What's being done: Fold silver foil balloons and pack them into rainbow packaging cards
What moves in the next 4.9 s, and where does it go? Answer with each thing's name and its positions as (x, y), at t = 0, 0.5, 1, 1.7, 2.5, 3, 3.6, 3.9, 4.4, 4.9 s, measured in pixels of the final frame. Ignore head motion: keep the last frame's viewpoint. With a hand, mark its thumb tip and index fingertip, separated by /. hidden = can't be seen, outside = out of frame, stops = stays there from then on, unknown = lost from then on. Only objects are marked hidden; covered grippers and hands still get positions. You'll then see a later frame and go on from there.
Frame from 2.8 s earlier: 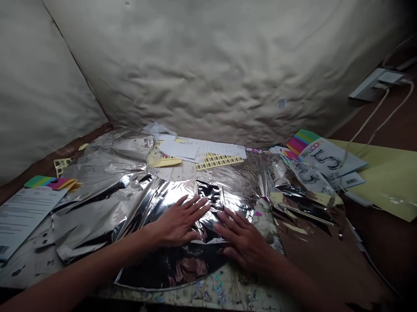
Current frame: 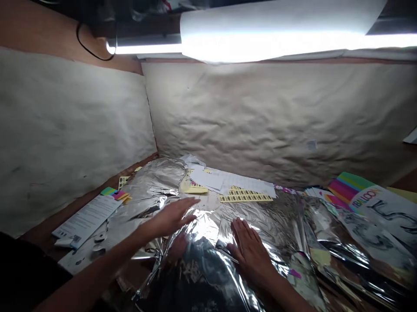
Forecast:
small folded silver foil balloon: (212, 224) (212, 224) (212, 224) (212, 224) (212, 224) (212, 224) (236, 243) (236, 227) (226, 225) (227, 221)
rainbow-topped packaging card: (381, 211) (380, 197) (330, 185) (191, 190) (205, 204) (198, 214) (185, 216) (190, 226) (190, 222) (195, 216)
right hand: (229, 242)/(230, 222) (383, 198)/(383, 189) (351, 187)/(349, 185) (223, 205)/(222, 199) (224, 205)/(221, 203) (217, 222)/(209, 218) (246, 267)/(236, 240) (242, 249)/(234, 231) (239, 231)/(238, 216) (221, 218)/(220, 209)

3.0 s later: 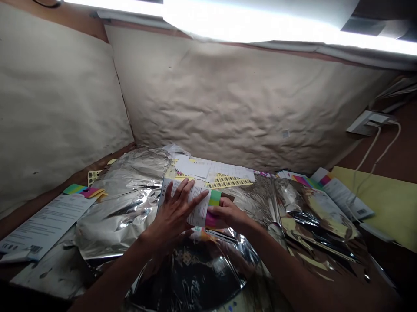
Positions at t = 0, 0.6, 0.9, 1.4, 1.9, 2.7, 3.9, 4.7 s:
small folded silver foil balloon: (222, 229) (224, 223) (224, 210) (215, 209) (216, 205) hidden hidden hidden
rainbow-topped packaging card: (190, 202) (175, 204) (181, 214) (180, 210) (187, 202) (200, 197) (224, 269) (217, 271)
left hand: (197, 223)/(206, 192) (182, 225)/(187, 189) (182, 243)/(190, 196) (187, 238)/(195, 194) (198, 223)/(200, 188) (209, 224)/(194, 184) (212, 234)/(220, 223) (210, 246)/(215, 241)
right hand: (209, 207)/(200, 204) (233, 242)/(225, 221) (230, 228)/(222, 213) (227, 213)/(225, 200) (212, 203)/(210, 195) (220, 202)/(240, 179) (230, 230)/(220, 221) (232, 255)/(221, 237)

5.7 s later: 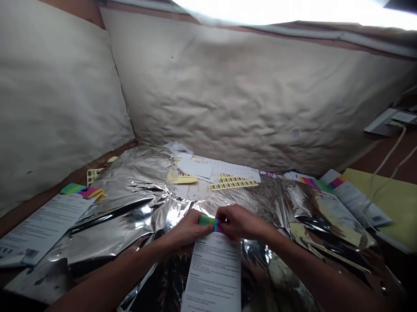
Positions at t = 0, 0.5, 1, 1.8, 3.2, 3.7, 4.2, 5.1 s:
rainbow-topped packaging card: (214, 269) (210, 267) (214, 266) (137, 196) (49, 215) (53, 219) stops
large silver foil number balloon: (173, 264) (173, 264) (173, 264) (173, 264) (146, 202) (212, 233) (245, 250) (245, 236)
left hand: (218, 228)/(212, 235) (216, 226)/(211, 229) (217, 227)/(217, 227) (107, 183)/(113, 153) (69, 212)/(51, 198) (168, 223)/(146, 195) outside/(219, 305) (202, 231)/(205, 204)
right hand: (222, 228)/(218, 226) (225, 218)/(217, 217) (229, 215)/(226, 213) (220, 209)/(213, 191) (197, 134)/(189, 133) (278, 175)/(262, 173) (324, 187)/(300, 192) (287, 212)/(293, 198)

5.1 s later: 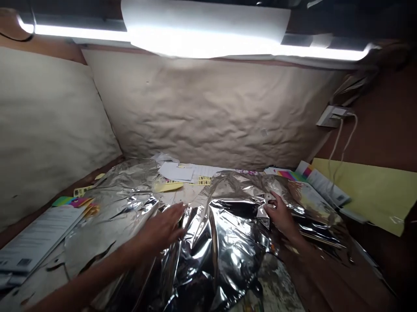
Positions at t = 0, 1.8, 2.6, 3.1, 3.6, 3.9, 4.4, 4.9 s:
large silver foil number balloon: (225, 230) (255, 221) (270, 230) (214, 232) (206, 240) (206, 240) (198, 243) (202, 243)
left hand: (185, 230)/(187, 206) (243, 297)/(274, 275) (370, 264)/(362, 283) (210, 219)/(207, 212) unknown
right hand: (264, 203)/(270, 191) outside (347, 287)/(373, 266) (292, 233)/(286, 214) unknown

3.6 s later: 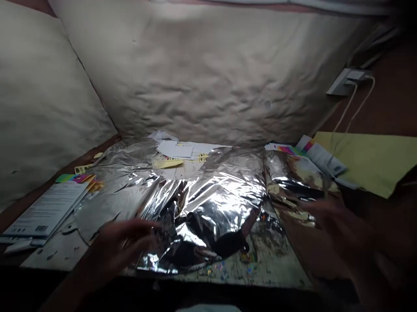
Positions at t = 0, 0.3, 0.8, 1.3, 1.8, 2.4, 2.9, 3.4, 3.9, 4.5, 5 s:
large silver foil number balloon: (208, 208) (208, 208) (200, 210) (203, 211) (207, 210) (235, 174) (297, 58) (217, 218) (209, 225) (212, 185) (215, 186)

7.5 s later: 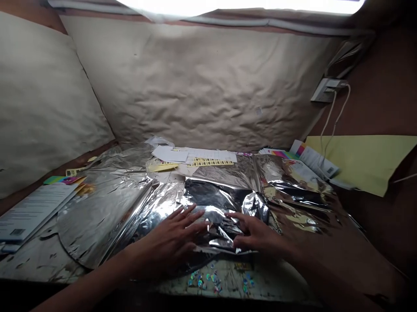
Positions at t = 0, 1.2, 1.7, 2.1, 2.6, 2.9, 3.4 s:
large silver foil number balloon: (218, 215) (219, 210) (226, 210) (221, 205) (222, 206) (224, 205) (225, 208)
right hand: (233, 246)/(224, 218) (248, 215)/(253, 217) (246, 210)/(252, 214) (226, 220)/(223, 199) (225, 216)/(226, 196) (230, 207)/(230, 193) (236, 198)/(230, 195)

